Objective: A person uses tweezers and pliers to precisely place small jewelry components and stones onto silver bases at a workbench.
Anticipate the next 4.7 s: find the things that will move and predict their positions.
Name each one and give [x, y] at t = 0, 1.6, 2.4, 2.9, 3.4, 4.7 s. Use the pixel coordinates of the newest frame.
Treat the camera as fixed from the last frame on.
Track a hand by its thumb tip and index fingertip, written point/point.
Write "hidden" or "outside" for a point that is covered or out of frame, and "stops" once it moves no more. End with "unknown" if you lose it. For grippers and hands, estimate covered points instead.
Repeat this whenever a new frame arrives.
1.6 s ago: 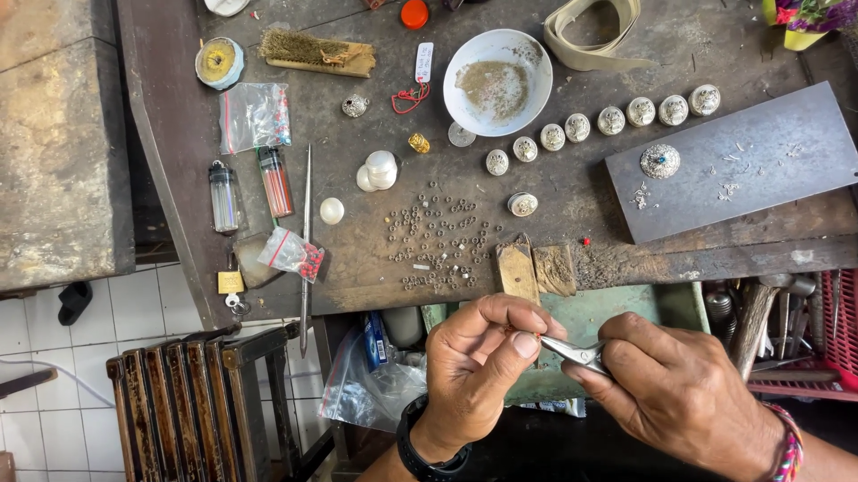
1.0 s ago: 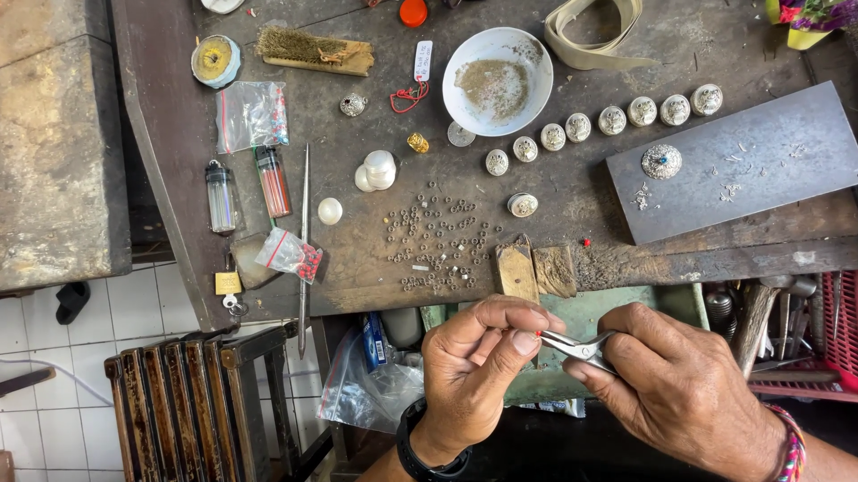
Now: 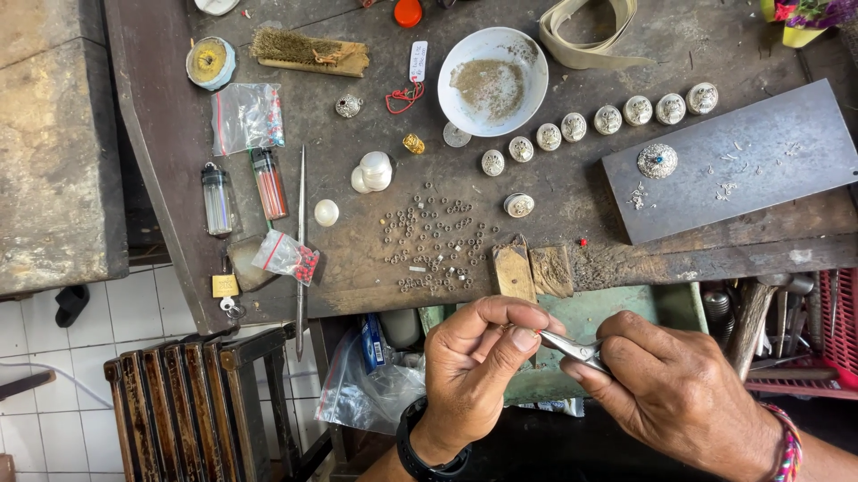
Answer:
steel pliers: [587, 355] [607, 324] [623, 343] [635, 357] [597, 388] [624, 382]
right hand: [574, 371]/[614, 369] [603, 353]/[650, 362] [628, 355]/[628, 344] [660, 392]/[689, 377] [582, 403]/[620, 386] [625, 368]/[661, 375]

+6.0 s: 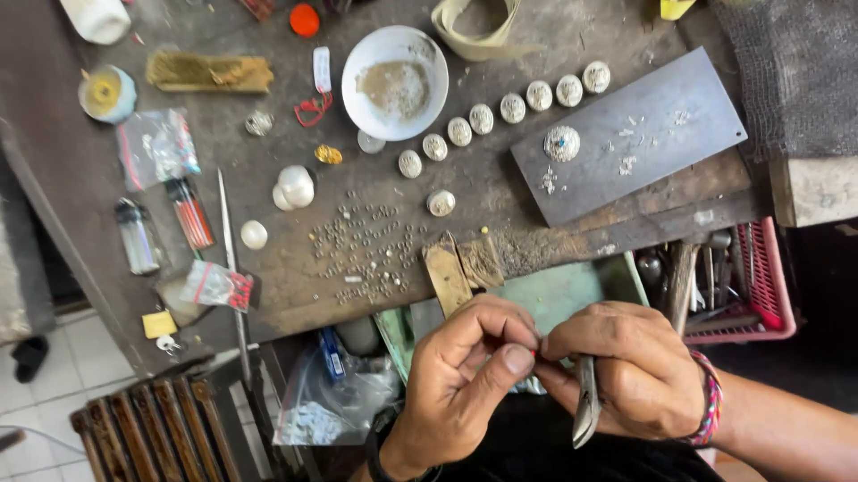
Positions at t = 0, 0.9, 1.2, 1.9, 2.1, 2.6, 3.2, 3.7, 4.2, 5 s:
steel pliers: [587, 399] [570, 393] [530, 340] [515, 340] [515, 341] [522, 346] [530, 359] [785, 392] [836, 387] [817, 389]
tiny red stone: hidden hidden [488, 327] [479, 328] [482, 330] [487, 333] hidden hidden [715, 334] [719, 344]
left hand: [522, 348]/[530, 350] [498, 344]/[501, 338] [456, 341]/[463, 331] [457, 338]/[451, 332] [457, 337]/[452, 332] [456, 338]/[455, 333] [465, 343]/[475, 332] [744, 357]/[739, 355] [852, 354]/[835, 339] outside/[851, 352]
right hand: [537, 365]/[589, 368] [523, 350]/[579, 373] [518, 363]/[552, 352] [510, 361]/[529, 350] [511, 363]/[535, 355] [515, 364]/[539, 353] [531, 388]/[567, 387] [798, 425]/[816, 440] [845, 414]/[845, 427] [818, 410]/[843, 432]

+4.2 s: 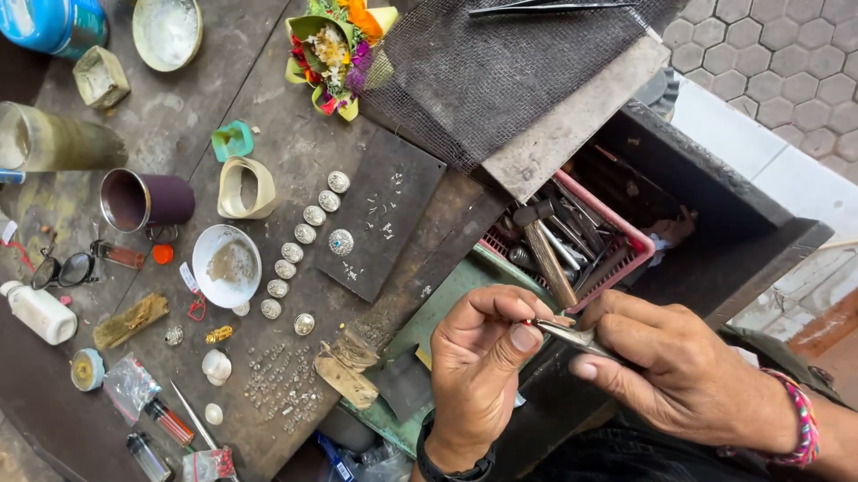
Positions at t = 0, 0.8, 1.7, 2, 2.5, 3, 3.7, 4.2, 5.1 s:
steel pliers: [582, 340] [588, 341] [588, 335] [588, 333] [582, 324] [574, 326] [570, 327] stops
left hand: [532, 329]/[526, 319] [551, 332]/[537, 325] [536, 321]/[535, 314] [530, 317]/[540, 311] [521, 317]/[534, 312] [512, 320]/[526, 316] [507, 320]/[524, 316] [507, 316]/[525, 314] [499, 322]/[522, 313]
right hand: [582, 365]/[612, 366] [585, 363]/[629, 365] [582, 358]/[619, 360] [582, 354]/[619, 352] [581, 336]/[622, 334] [568, 336]/[616, 338] [566, 337]/[607, 338] [565, 340]/[607, 342] [560, 351]/[600, 346]

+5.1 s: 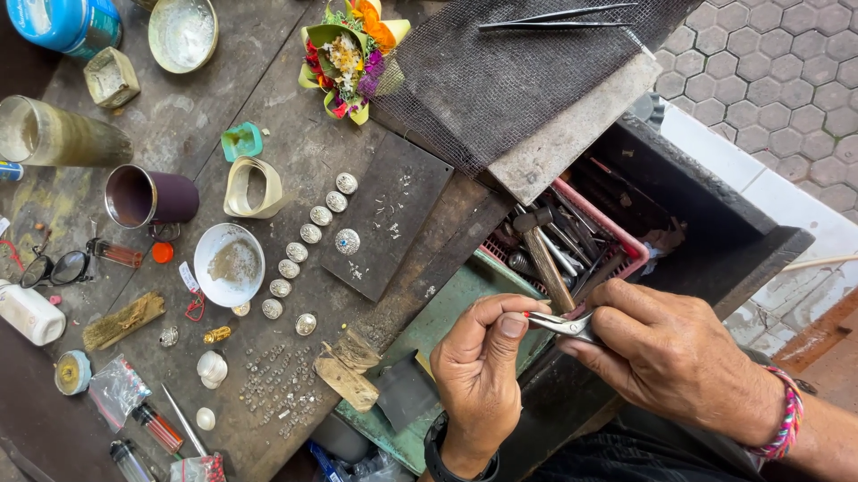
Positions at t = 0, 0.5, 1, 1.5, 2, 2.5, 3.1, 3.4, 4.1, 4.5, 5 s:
left hand: [513, 313]/[534, 306] [517, 313]/[539, 308] [517, 314]/[537, 311] [524, 319]/[537, 309] [519, 319]/[526, 304] [518, 323]/[523, 315] [521, 331]/[531, 317] [523, 330]/[534, 315] [523, 328]/[533, 316] [518, 325]/[533, 311] [511, 322]/[523, 307]
right hand: [568, 347]/[607, 342] [569, 347]/[615, 350] [569, 349]/[612, 346] [575, 359]/[632, 364] [567, 359]/[612, 366] [572, 367]/[617, 371] [567, 371]/[607, 370] [568, 372]/[611, 371] [568, 368]/[607, 371] [566, 369]/[591, 369] [560, 358]/[604, 362]

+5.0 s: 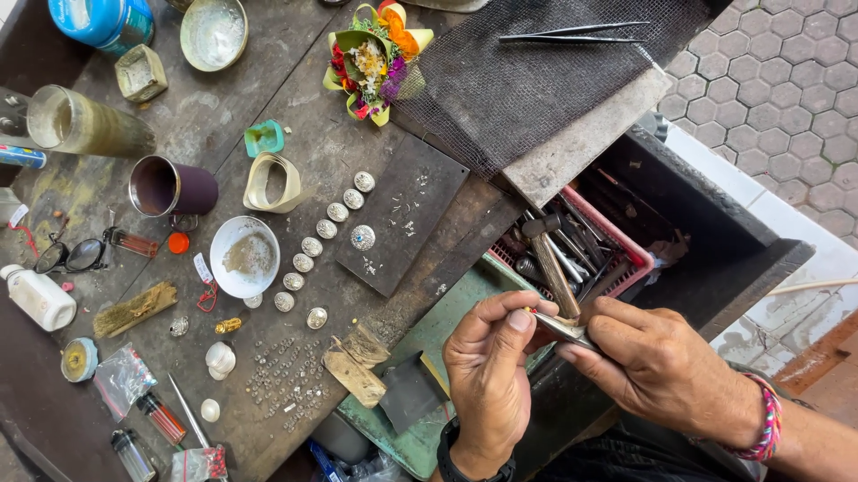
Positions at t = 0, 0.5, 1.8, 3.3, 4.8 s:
steel pliers: [574, 335] [559, 338] [501, 294] [503, 370] hidden
tiny red stone: [530, 309] [525, 315] [523, 251] hidden hidden
left hand: [522, 314]/[534, 301] [499, 304]/[521, 308] [305, 342]/[302, 333] [455, 406]/[440, 377] outside
right hand: [567, 353]/[610, 358] [564, 362]/[572, 348] [538, 291]/[556, 332] [532, 373]/[554, 371] unknown

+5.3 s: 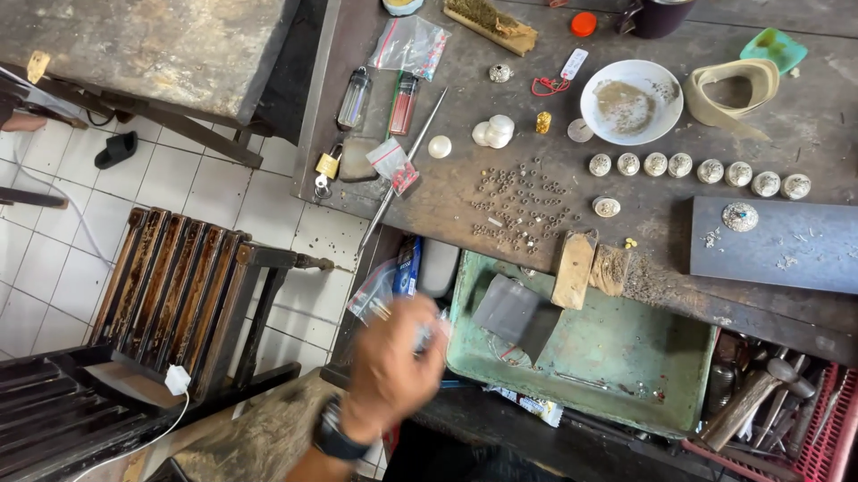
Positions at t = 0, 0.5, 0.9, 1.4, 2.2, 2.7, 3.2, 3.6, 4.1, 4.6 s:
flat gray sharpening stone: [358, 159] [358, 159] [337, 138] [701, 290] [669, 283] [681, 285] [676, 283] stops
rectangular steel plate: [778, 244] [778, 244] [778, 244] [778, 244] [778, 244] [778, 244] [803, 245] [811, 229] [830, 218] [830, 218]
left hand: [440, 324]/[432, 320] [358, 188]/[373, 139] [343, 176]/[337, 122] [626, 298]/[683, 301] [669, 309]/[661, 281] [679, 303]/[662, 290] [671, 301]/[658, 287] [667, 302]/[653, 287] [659, 296]/[646, 277] [661, 295]/[646, 278]

